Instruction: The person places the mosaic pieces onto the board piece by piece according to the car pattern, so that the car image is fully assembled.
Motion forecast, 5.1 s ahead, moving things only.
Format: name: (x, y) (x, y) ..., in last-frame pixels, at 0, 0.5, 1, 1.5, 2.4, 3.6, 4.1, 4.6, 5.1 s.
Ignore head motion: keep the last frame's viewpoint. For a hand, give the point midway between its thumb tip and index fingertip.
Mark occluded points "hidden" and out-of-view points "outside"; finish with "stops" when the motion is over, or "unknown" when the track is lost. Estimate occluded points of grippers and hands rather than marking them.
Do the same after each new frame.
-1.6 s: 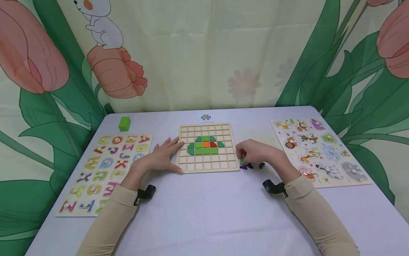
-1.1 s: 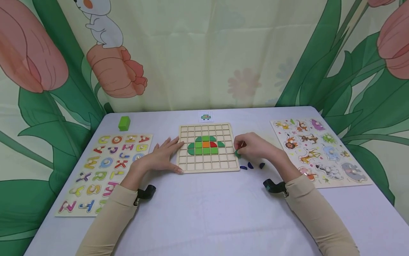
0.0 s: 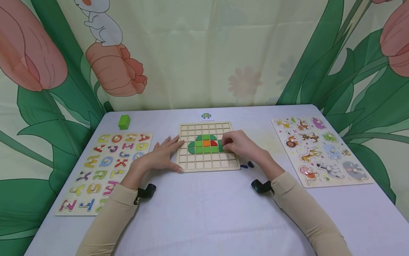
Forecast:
blue semicircle mosaic piece: hidden hidden hidden hidden (239, 152) (238, 150) (237, 146) (229, 152) (216, 154)
right hand: (225, 148) (225, 148) (224, 149) (224, 149) (235, 147) (241, 152) (238, 147) (233, 153) (219, 155)

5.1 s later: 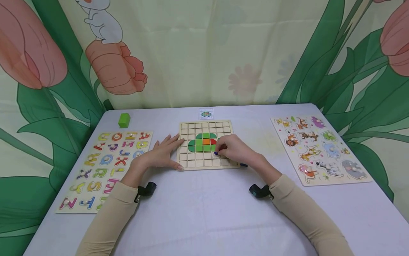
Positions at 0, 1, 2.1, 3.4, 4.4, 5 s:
blue semicircle mosaic piece: (243, 165) (243, 165) (243, 164) (232, 155) (215, 153) (215, 154)
right hand: (219, 154) (219, 155) (246, 164) (234, 156) (216, 153) (216, 153)

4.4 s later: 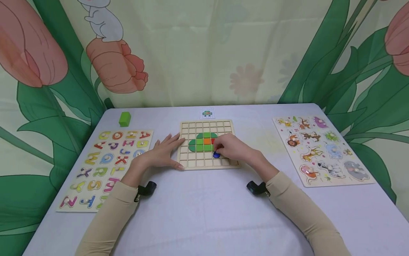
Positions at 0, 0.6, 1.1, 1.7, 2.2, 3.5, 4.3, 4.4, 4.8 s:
blue semicircle mosaic piece: (252, 164) (252, 164) (252, 164) (252, 165) (249, 162) (245, 163) (240, 158) (237, 156) (222, 154)
right hand: (217, 153) (217, 152) (241, 153) (255, 165) (253, 166) (249, 165) (243, 160) (239, 158) (225, 156)

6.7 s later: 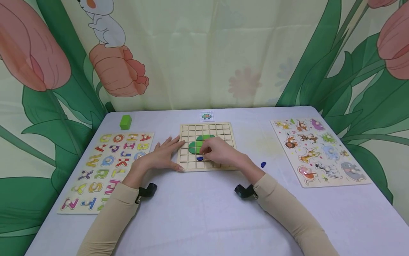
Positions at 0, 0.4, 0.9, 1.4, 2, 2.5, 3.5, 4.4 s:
blue semicircle mosaic piece: (263, 164) (263, 164) (263, 164) (263, 164) (263, 167) (261, 168) (234, 157) hidden
right hand: (204, 157) (215, 151) (236, 153) (256, 158) (264, 166) (263, 168) (236, 158) unknown

